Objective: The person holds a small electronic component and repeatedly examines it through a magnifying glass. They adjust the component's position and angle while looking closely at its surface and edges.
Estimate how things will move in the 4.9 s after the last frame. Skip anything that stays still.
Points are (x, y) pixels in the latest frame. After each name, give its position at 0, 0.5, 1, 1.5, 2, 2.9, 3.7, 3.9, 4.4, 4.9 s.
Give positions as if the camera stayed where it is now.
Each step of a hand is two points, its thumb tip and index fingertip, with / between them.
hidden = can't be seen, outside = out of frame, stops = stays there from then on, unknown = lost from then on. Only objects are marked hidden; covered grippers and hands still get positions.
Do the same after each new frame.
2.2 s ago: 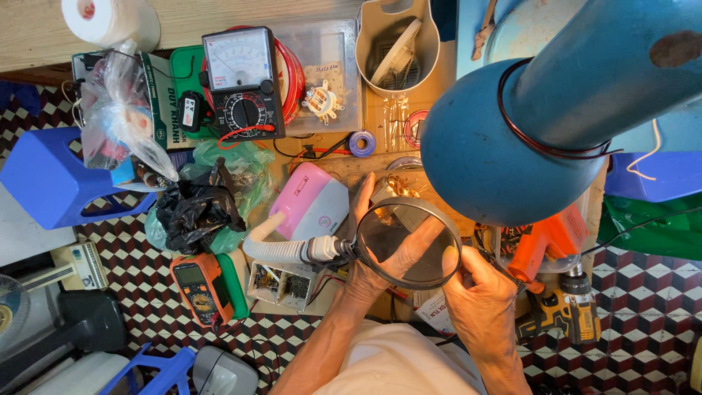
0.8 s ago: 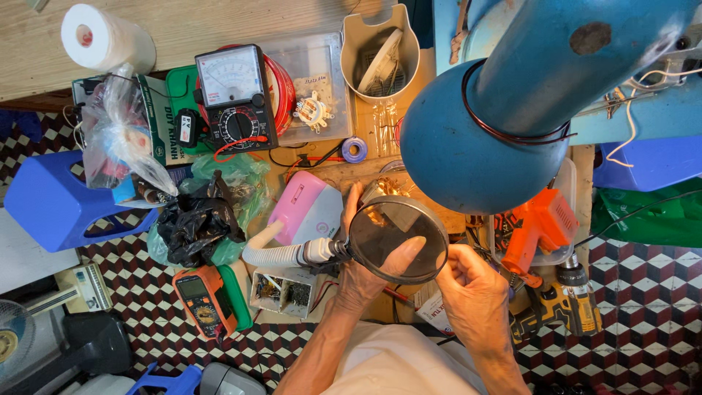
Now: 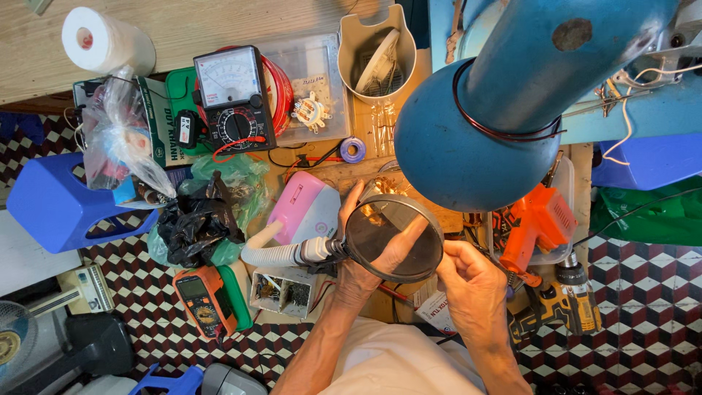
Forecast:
flat metal file: hidden (447, 296) (445, 292) (442, 293) (441, 291) (440, 292) (439, 292) (439, 292) (441, 293) (443, 275)
left hand: (413, 241)/(426, 221) (413, 240)/(426, 228) (413, 237)/(419, 226) (416, 244)/(376, 195) (417, 246)/(361, 194) (428, 246)/(408, 204) (427, 239)/(432, 223) (426, 243)/(434, 229) (432, 248)/(435, 229) (430, 249)/(437, 230)

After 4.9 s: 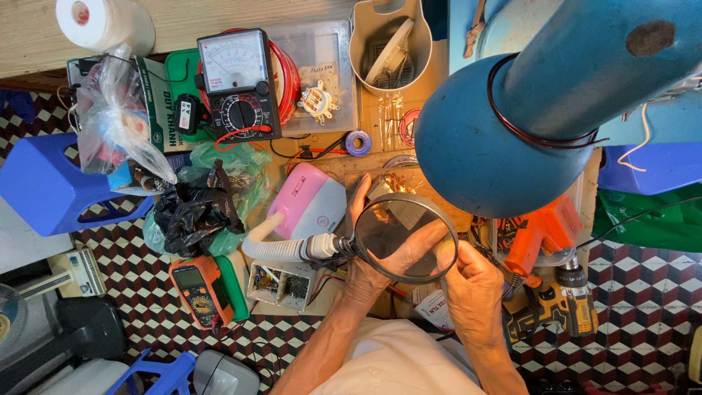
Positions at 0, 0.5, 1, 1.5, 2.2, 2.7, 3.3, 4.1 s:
flat metal file: (448, 275) (450, 257) (453, 241) (451, 236) (449, 238) (451, 243) (445, 243) (445, 239)
left hand: (437, 248)/(446, 229) (436, 247)/(443, 230) (435, 241)/(373, 177) (434, 244)/(433, 224) (436, 240)/(398, 191) (431, 236)/(366, 177) (435, 240)/(425, 211) (435, 240)/(413, 203)
right hand: (437, 249)/(433, 260) (439, 249)/(433, 254) (445, 253)/(451, 254) (445, 248)/(437, 253) (438, 255)/(442, 254) (448, 248)/(438, 254) (445, 251)/(436, 254) (439, 249)/(434, 263)

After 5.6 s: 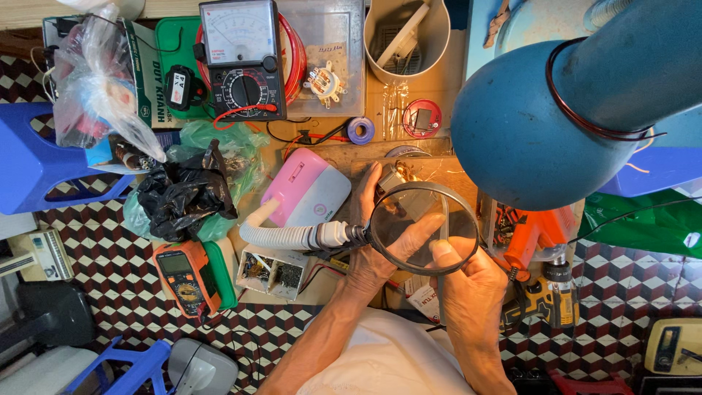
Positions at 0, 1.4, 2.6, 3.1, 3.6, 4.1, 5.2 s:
flat metal file: (444, 225) (452, 222) (459, 223) (484, 255) (459, 240) (458, 229) (460, 226)
left hand: (442, 234)/(397, 174) (438, 229)/(374, 167) (438, 232)/(373, 168) (440, 233)/(380, 167) (435, 209)/(377, 163) (439, 212)/(415, 181) (431, 214)/(427, 187)
right hand: (442, 246)/(433, 255) (450, 241)/(449, 249) (455, 239)/(460, 244) (466, 253)/(475, 246) (448, 252)/(447, 247) (448, 244)/(450, 238) (452, 238)/(456, 239)

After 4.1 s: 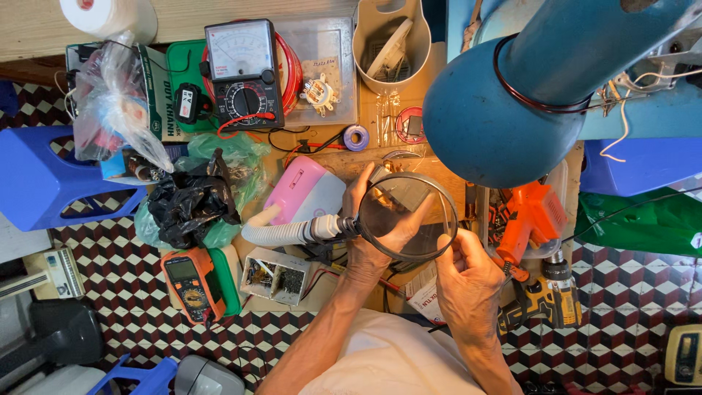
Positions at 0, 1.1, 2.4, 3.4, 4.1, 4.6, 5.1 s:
left hand: (430, 209)/(404, 179) (422, 212)/(417, 184) (426, 204)/(370, 161) stops

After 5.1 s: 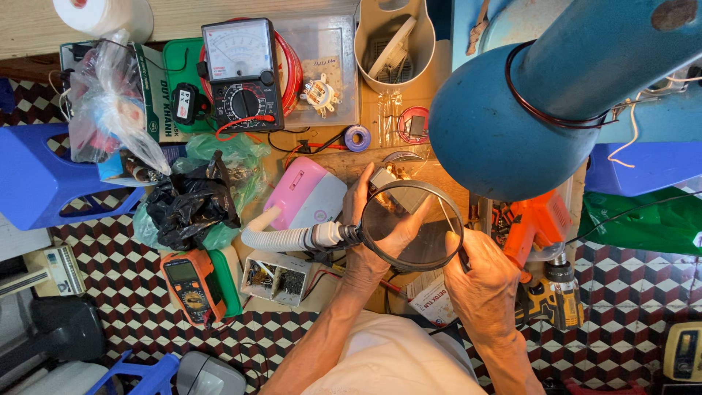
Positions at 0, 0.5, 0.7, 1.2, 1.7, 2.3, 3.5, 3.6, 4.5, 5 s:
small transformer with copper windings: (399, 189) (399, 187) (398, 189) (396, 193) (396, 198) (404, 202) (371, 183) stops
flat metal file: (454, 227) (452, 225) (449, 225) (452, 233) (456, 251) (469, 263) (460, 263) (439, 281) (426, 213) (391, 216)
long steel tweezers: hidden hidden hidden hidden hidden hidden (581, 90) (581, 90) (627, 138) (533, 231)
left hand: (430, 210)/(374, 164) (419, 214)/(428, 193) (424, 218)/(428, 197) (427, 213)/(373, 171) (425, 215)/(376, 177) (425, 206)/(383, 160) (431, 258)/(454, 246) (408, 260)/(430, 246) (433, 221)/(431, 205) (400, 203)/(390, 200)
right hand: (447, 238)/(454, 240) (445, 238)/(446, 242) (441, 239)/(441, 237) (444, 243)/(440, 240) (447, 250)/(444, 245) (473, 285)/(464, 275) (531, 246)/(524, 232) (571, 153)/(573, 133) (611, 166)/(613, 145) (558, 234)/(530, 207)

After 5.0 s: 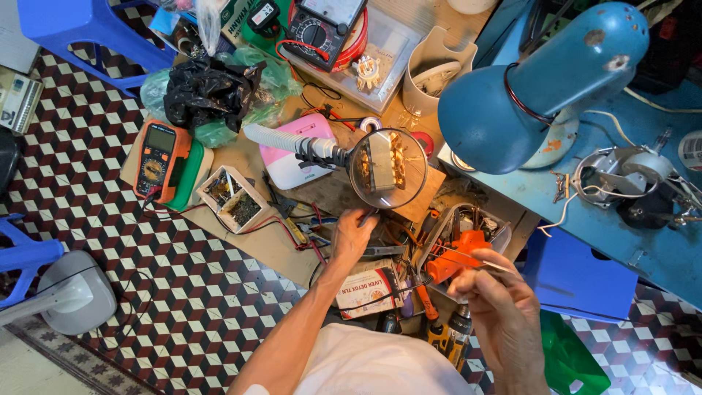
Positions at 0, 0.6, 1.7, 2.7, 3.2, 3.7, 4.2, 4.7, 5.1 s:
long steel tweezers: (472, 258) (450, 228) (454, 222) (447, 224) (444, 219) stops
left hand: (381, 210)/(374, 206) (374, 222)/(369, 218) (400, 215)/(414, 213) (408, 212)/(425, 211) (405, 205)/(421, 202) stops
right hand: (485, 277)/(476, 252) (427, 226)/(435, 214) (427, 224)/(433, 214) (434, 233)/(436, 224) (431, 227)/(433, 213) stops

